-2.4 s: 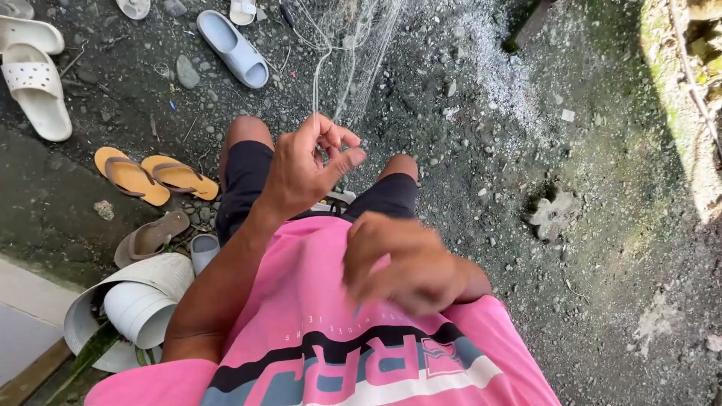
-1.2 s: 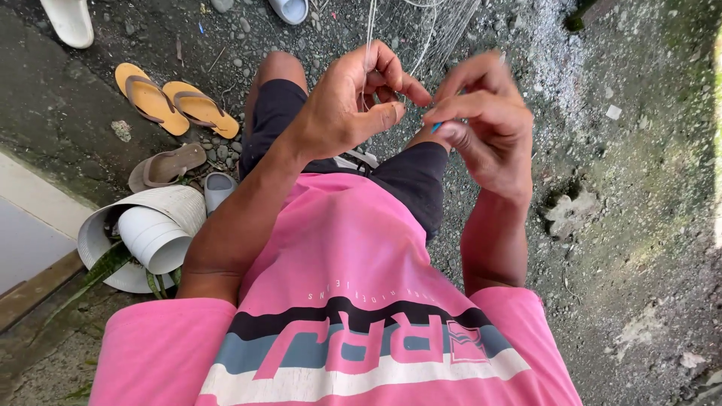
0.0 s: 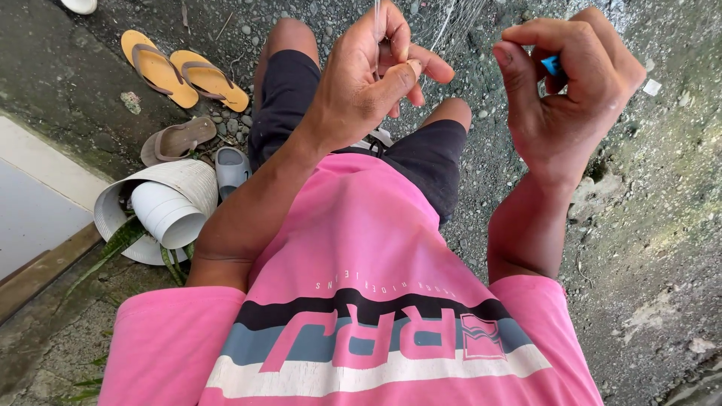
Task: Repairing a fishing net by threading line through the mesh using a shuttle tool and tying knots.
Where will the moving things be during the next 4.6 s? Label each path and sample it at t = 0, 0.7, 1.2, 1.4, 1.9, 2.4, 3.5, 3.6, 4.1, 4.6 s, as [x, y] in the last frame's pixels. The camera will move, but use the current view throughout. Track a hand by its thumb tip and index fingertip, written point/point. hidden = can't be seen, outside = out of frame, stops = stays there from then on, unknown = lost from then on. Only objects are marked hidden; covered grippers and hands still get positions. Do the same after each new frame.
clear nylon fishing net with white edge line: [442, 25] [448, 27] [443, 20] [438, 30] [437, 21] [450, 9] outside outside outside outside
blue netting shuttle: [552, 67] [536, 133] [515, 121] [507, 108] [409, 145] [463, 87] [416, 76] [411, 71] [407, 64] [451, 59]
left hand: [415, 68]/[394, 58] [424, 56]/[393, 55] [409, 52]/[383, 46] [403, 49]/[384, 51] [405, 86]/[378, 52] [395, 91]/[377, 65] [389, 79]/[381, 62] [391, 79]/[386, 56] [394, 62]/[391, 46] [375, 34]/[371, 31]
right hand: [498, 35]/[507, 42] [486, 140]/[485, 128] [469, 125]/[462, 121] [465, 112]/[457, 105] [420, 151]/[381, 129] [450, 75]/[447, 64] [425, 61]/[431, 63] [424, 53]/[429, 58] [402, 76]/[393, 63] [431, 68]/[454, 45]

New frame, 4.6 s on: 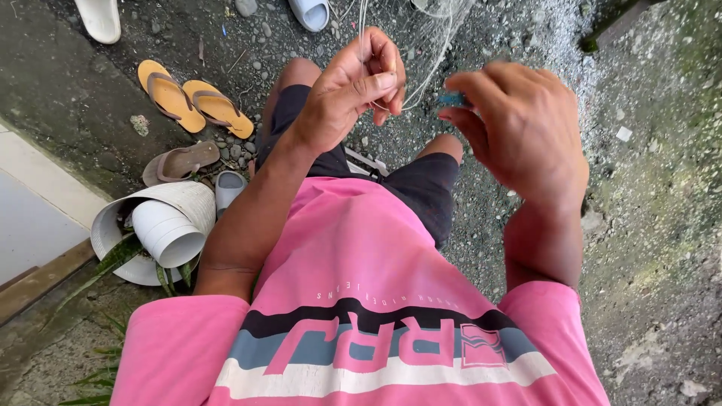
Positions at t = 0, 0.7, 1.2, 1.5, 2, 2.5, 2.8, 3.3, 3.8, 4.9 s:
clear nylon fishing net with white edge line: [440, 39] [447, 51] [467, 54] [482, 47] [479, 58] [480, 60] [457, 58] [450, 70] [440, 76] [417, 105]
blue netting shuttle: [453, 100] [520, 94] [455, 90] [439, 110] [495, 144] [454, 142] [448, 170] [439, 207] [509, 138] [478, 101]
left hand: [393, 78]/[389, 76] [418, 96]/[385, 82] [430, 123]/[415, 105] [436, 127]/[420, 110] [422, 128]/[404, 102] [441, 120]/[420, 115] [425, 124]/[406, 110] [434, 122]/[407, 109] [416, 114]/[396, 105] [405, 101]/[389, 98]
right hand: [437, 107]/[455, 89] [484, 93]/[468, 84] [457, 78]/[470, 84] [448, 109]/[436, 93] [480, 130]/[486, 129] [455, 155]/[446, 130] [465, 205]/[464, 236] [427, 174]/[422, 160] [470, 123]/[469, 119] [434, 82]/[424, 87]

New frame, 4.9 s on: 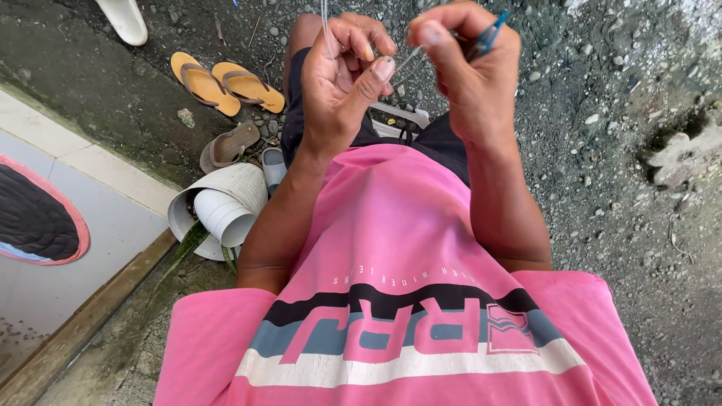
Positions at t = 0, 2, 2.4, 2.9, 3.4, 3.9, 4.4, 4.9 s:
clear nylon fishing net with white edge line: [406, 61] [454, 2] [436, 15] [444, 24] [441, 22] [446, 21] [449, 30] outside
blue netting shuttle: [489, 36] [369, 220] [478, 162] [445, 78] [452, 59] [455, 70] [457, 80] [401, 137]
left hand: [386, 60]/[367, 60] [408, 45]/[377, 54] [386, 67]/[348, 58] [401, 110]/[370, 79] [398, 106]/[372, 72] [435, 60]/[381, 72] [407, 40]/[388, 63] [401, 77]/[384, 58]
right hand: [425, 24]/[417, 32] [340, 254]/[329, 257] [481, 178]/[441, 164] [453, 70]/[463, 81] [487, 45]/[481, 55] [500, 206]/[464, 220] [430, 78]/[451, 74] [385, 185]/[382, 182]

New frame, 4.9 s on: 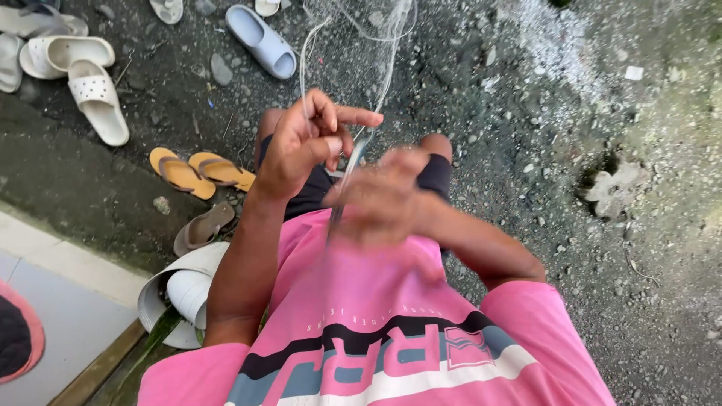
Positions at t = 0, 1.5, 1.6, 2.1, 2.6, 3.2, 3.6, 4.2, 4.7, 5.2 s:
clear nylon fishing net with white edge line: [372, 51] [360, 74] [362, 75] [359, 93] [358, 103] [361, 109] [361, 110] [375, 107] [378, 106] [376, 90]
blue netting shuttle: [347, 180] [368, 124] [367, 140] [521, 178] [477, 159] [502, 110] [500, 108] [387, 147] [383, 148] [354, 138]
left hand: [343, 139]/[329, 127] [336, 118]/[332, 132] [337, 118]/[334, 131] [360, 153]/[324, 136] [353, 145]/[327, 135] [350, 148]/[329, 140] [352, 149]/[332, 142] [341, 160]/[319, 138] [331, 146]/[328, 139] [327, 150]/[341, 137]
right hand: [340, 218]/[338, 218] [366, 120]/[376, 120] [363, 135]/[371, 131] [495, 184]/[476, 158] [445, 173]/[433, 167] [459, 111]/[439, 104] [456, 108]/[437, 105] [379, 141]/[386, 141] [374, 145]/[382, 144] [366, 147]/[360, 131]

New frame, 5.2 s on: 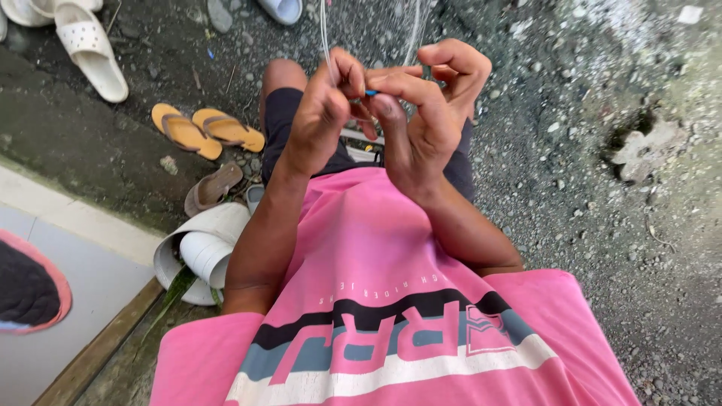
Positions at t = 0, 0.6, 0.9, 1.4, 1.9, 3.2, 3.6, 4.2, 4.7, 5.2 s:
clear nylon fishing net with white edge line: [400, 32] outside [373, 15] [370, 27] [375, 38] [368, 37] [343, 55] [352, 57] [369, 52] [368, 76]
blue netting shuttle: [375, 94] [427, 121] [451, 133] [487, 152] [425, 108] hidden [430, 337] stops
blue-handled scissors: hidden hidden hidden hidden hidden [353, 162] [353, 162] [394, 136] [373, 88] [412, 101]
left hand: [342, 108]/[357, 92] [408, 130]/[364, 82] [393, 103]/[338, 87] [378, 104]/[337, 96] [361, 101]/[340, 96] [333, 80]/[314, 66] [327, 70]/[307, 61] [338, 71]/[320, 59] [356, 81]/[336, 71] [344, 84]/[336, 78]
right hand: [389, 104]/[381, 85] [396, 132]/[400, 118] [463, 154]/[443, 148] [445, 160]/[436, 160] [397, 105]/[402, 100] [358, 312]/[349, 304] [400, 155]/[415, 137] [399, 113]/[395, 104] [366, 83]/[370, 82] [377, 82]/[383, 83]

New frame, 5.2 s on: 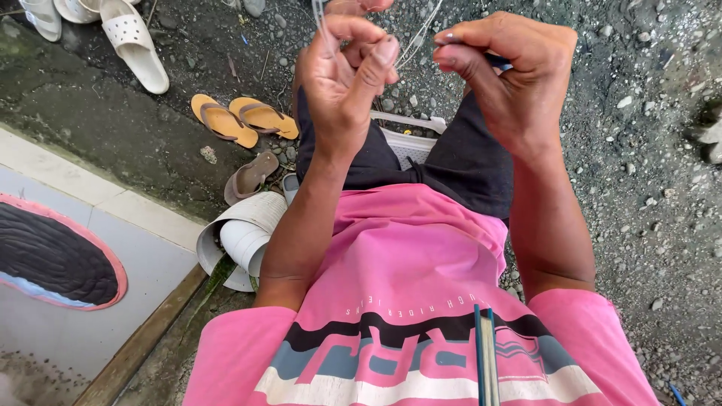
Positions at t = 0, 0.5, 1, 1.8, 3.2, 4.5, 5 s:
clear nylon fishing net with white edge line: [420, 34] [425, 19] [436, 52] [472, 64] outside [546, 23] [549, 57]
blue netting shuttle: [485, 355] [485, 355] [485, 355] [485, 355] [490, 81] [561, 89] [565, 94]
blue-handled scissors: [487, 56] [444, 34] [462, 115] [502, 107] [410, 160] stops
left hand: [390, 46]/[379, 41] [394, 56]/[384, 52] [353, 36]/[373, 36] [366, 33]/[382, 34] [376, 42]/[367, 28] [374, 53]/[383, 64] [394, 54]/[386, 58]
right hand: [430, 43]/[437, 45] [414, 44]/[423, 30] [466, 45]/[462, 61] [545, 61]/[531, 63] [470, 78]/[453, 84] [548, 64]/[553, 82] [551, 67]/[554, 85]

